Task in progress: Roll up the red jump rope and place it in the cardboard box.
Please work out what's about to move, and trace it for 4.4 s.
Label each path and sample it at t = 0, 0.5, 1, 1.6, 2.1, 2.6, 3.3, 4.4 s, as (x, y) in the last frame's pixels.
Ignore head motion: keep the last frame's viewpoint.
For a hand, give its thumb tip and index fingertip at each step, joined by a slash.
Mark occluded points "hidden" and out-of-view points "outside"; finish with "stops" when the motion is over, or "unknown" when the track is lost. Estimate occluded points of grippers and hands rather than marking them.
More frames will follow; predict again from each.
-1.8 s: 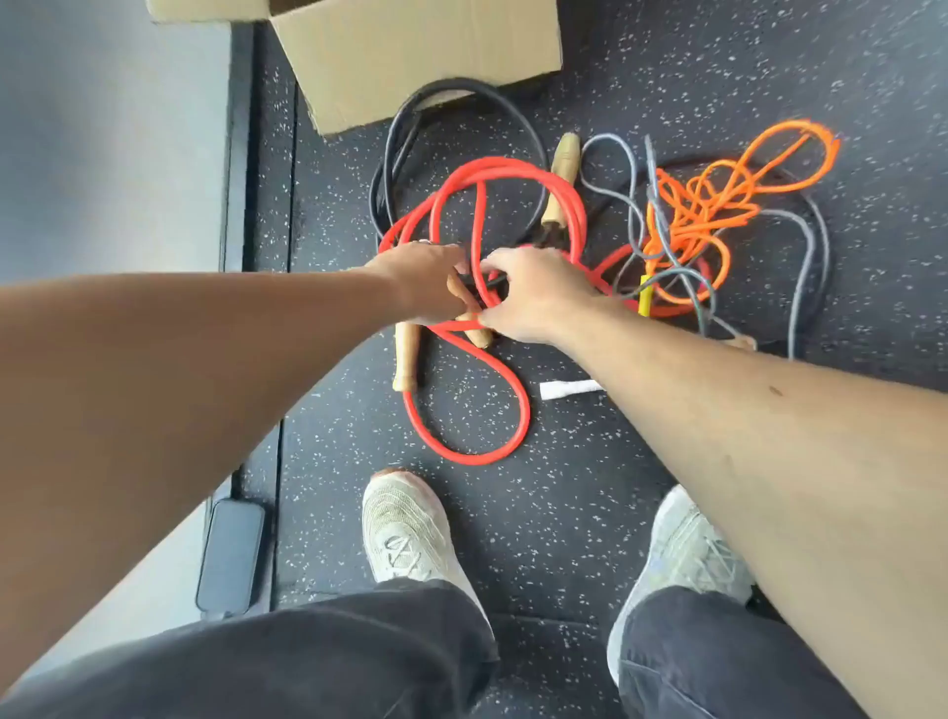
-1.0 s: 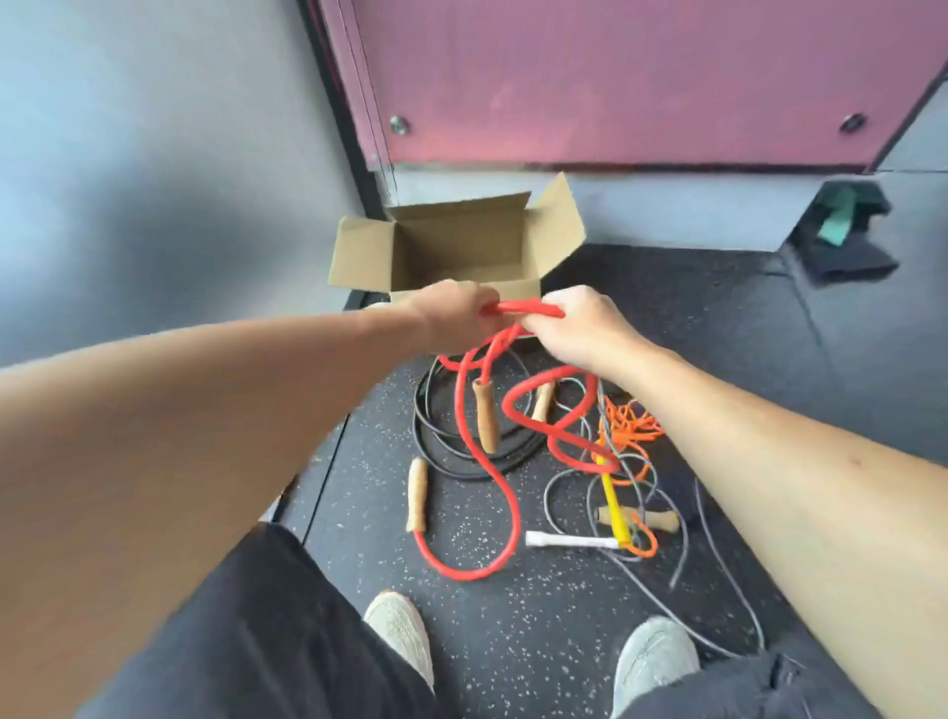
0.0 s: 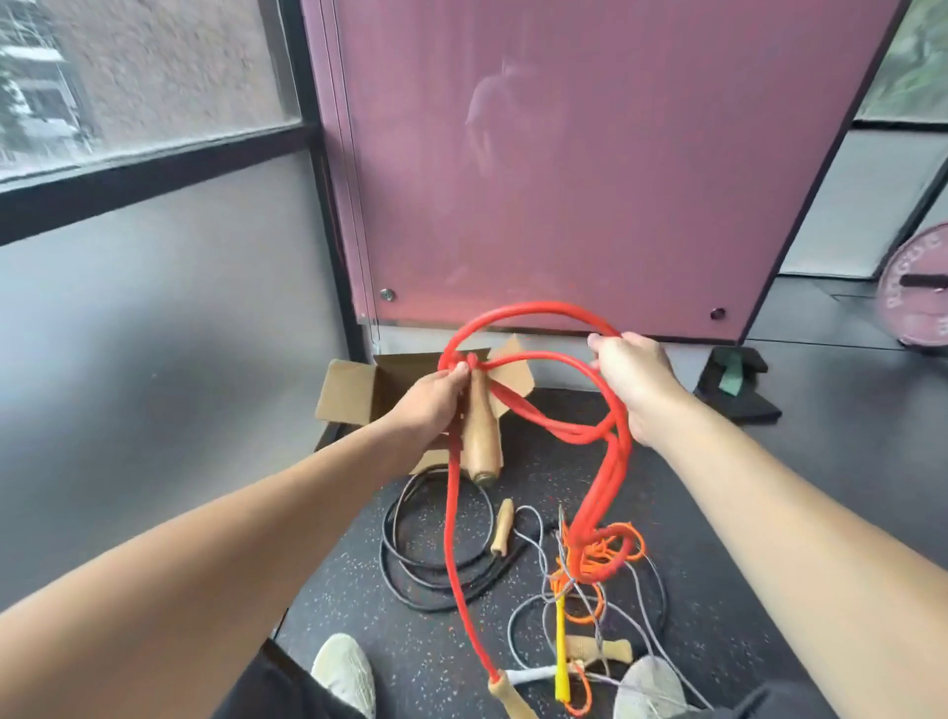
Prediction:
red jump rope with wooden handles: (541, 415) (531, 468) (543, 495) (526, 446) (528, 445) (542, 487) (539, 497) (451, 432)
left hand: (465, 361)/(483, 388) (514, 396)/(514, 420) (529, 376)/(502, 404) (493, 349)/(466, 355) (489, 362)/(466, 399) (513, 373)/(480, 382) (498, 360)/(472, 383) (442, 317)/(422, 322)
right hand: (589, 333)/(585, 354) (542, 379)/(547, 389) (500, 408)/(513, 417) (543, 417)/(567, 410) (561, 339)/(591, 367) (557, 332)/(562, 340) (544, 320)/(542, 316) (470, 435)/(477, 434)

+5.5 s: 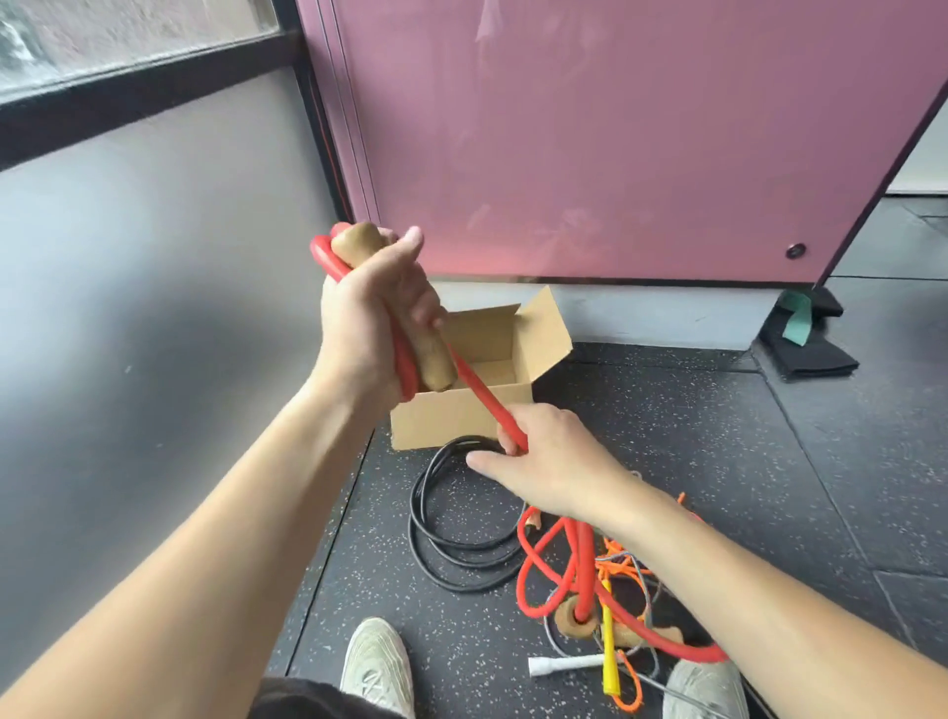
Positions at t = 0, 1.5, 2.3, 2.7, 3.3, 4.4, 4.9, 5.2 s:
red jump rope with wooden handles: (489, 408) (518, 371) (481, 360) (465, 397) (411, 366) (426, 377) (320, 346) (458, 461)
left hand: (417, 225)/(379, 253) (472, 326)/(489, 332) (439, 283)/(468, 295) (413, 272)/(414, 285) (381, 254)/(385, 266) (405, 244)/(410, 253) (371, 312)/(353, 326) (509, 409)/(453, 442)
right hand: (473, 466)/(513, 469) (537, 400)/(560, 375) (556, 330)/(565, 360) (532, 461)/(592, 457) (693, 642)/(672, 571) (476, 430)/(504, 456) (551, 479)/(568, 482) (585, 377)/(613, 399)

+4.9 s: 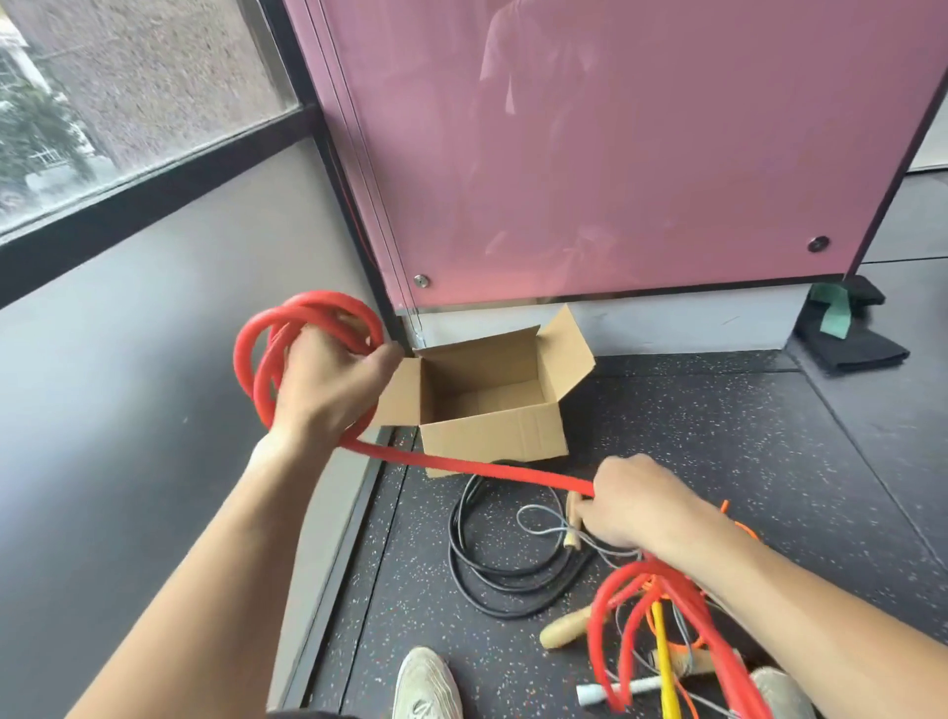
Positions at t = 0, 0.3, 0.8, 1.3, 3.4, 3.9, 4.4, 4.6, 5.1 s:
red jump rope with wooden handles: (348, 385) (481, 483) (522, 436) (429, 426) (430, 360) (427, 370) (422, 380) (405, 372) (444, 374)
left hand: (391, 351)/(376, 365) (523, 430)/(478, 465) (566, 375)/(578, 377) (502, 340)/(442, 379) unknown
right hand: (576, 495)/(593, 497) (597, 394)/(626, 412) (543, 413)/(571, 443) (513, 465)/(543, 482) (575, 417)/(575, 428) unknown

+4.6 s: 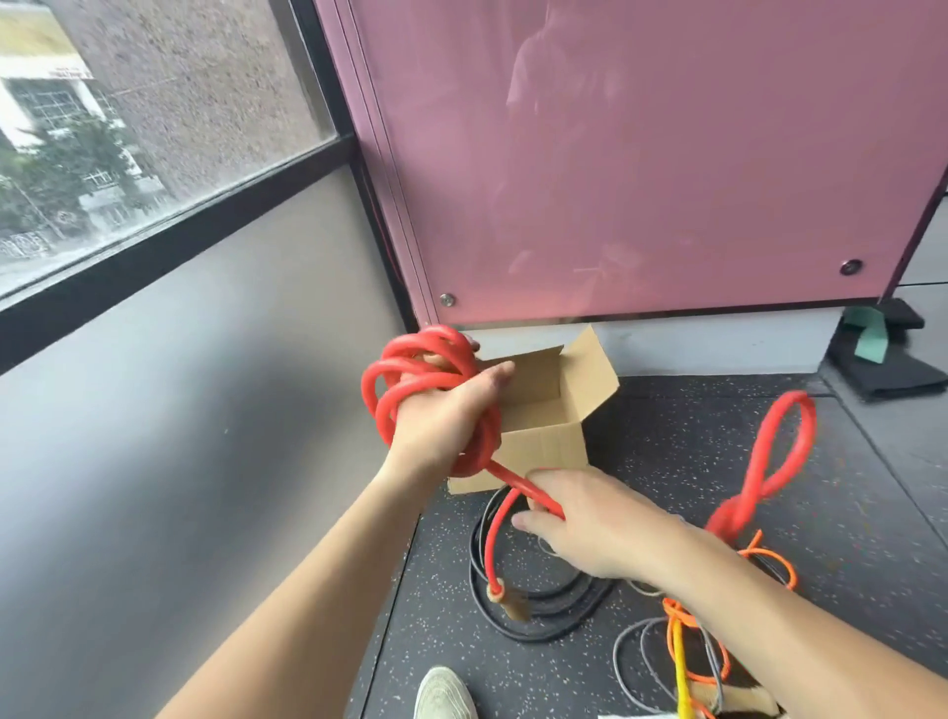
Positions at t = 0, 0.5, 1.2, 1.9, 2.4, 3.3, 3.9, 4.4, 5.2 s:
red jump rope with wooden handles: (437, 393) (474, 396) (524, 496) (446, 462) (434, 453) outside hidden hidden hidden
left hand: (491, 342)/(477, 355) (581, 391)/(525, 419) (597, 490)/(589, 505) (485, 432)/(480, 430) (470, 410)/(471, 432) unknown
right hand: (513, 516)/(549, 527) (557, 493)/(576, 489) (576, 499)/(601, 467) (724, 464)/(736, 462) (662, 417)/(691, 418) (725, 478)/(698, 498) unknown

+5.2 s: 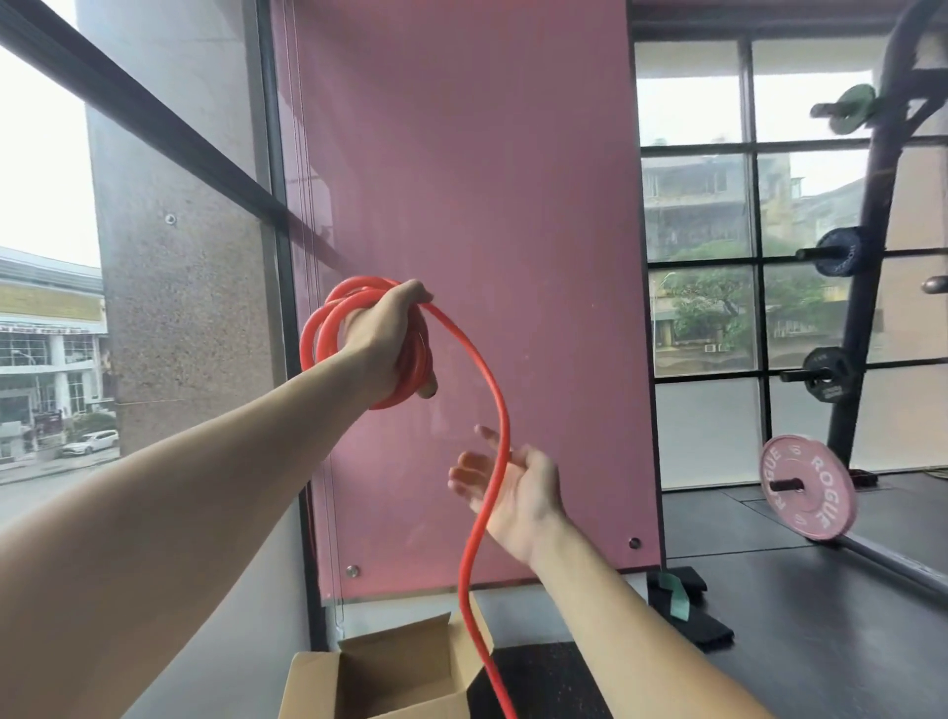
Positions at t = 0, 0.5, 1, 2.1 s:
red jump rope with wooden handles: (385, 344) (416, 417) (440, 579) (387, 630)
left hand: (434, 300)/(419, 319) (462, 387)/(453, 406) (474, 531)/(480, 555) (437, 605)/(415, 633)
right hand: (500, 451)/(470, 443) (478, 401)/(483, 375) (467, 485)/(448, 472) (457, 672)/(449, 673)

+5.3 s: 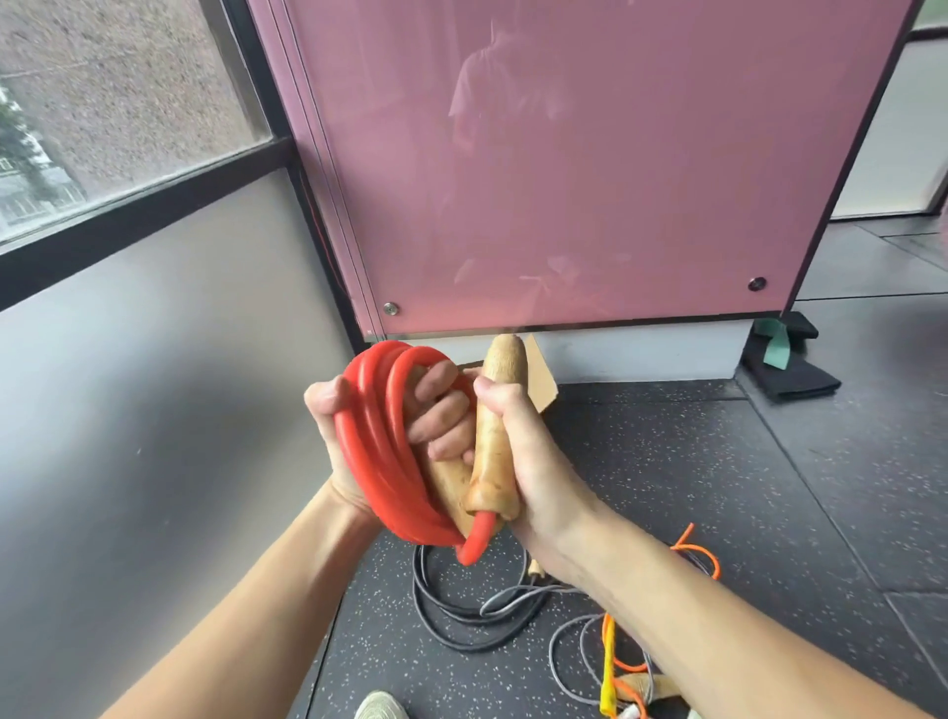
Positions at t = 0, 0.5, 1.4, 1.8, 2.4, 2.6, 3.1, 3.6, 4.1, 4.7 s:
red jump rope with wooden handles: (415, 445) (442, 472) (480, 407) (482, 395) (485, 402) (482, 408) (504, 427) (524, 427) (502, 407) (523, 417)
right hand: (473, 383)/(438, 402) (492, 397)/(479, 440) (526, 373)/(528, 353) (499, 391)/(510, 330) (496, 406)/(506, 382) (496, 395)/(560, 386) (520, 401)/(538, 392) (540, 400)/(566, 378) (576, 328)/(526, 370) (625, 405)/(633, 384)

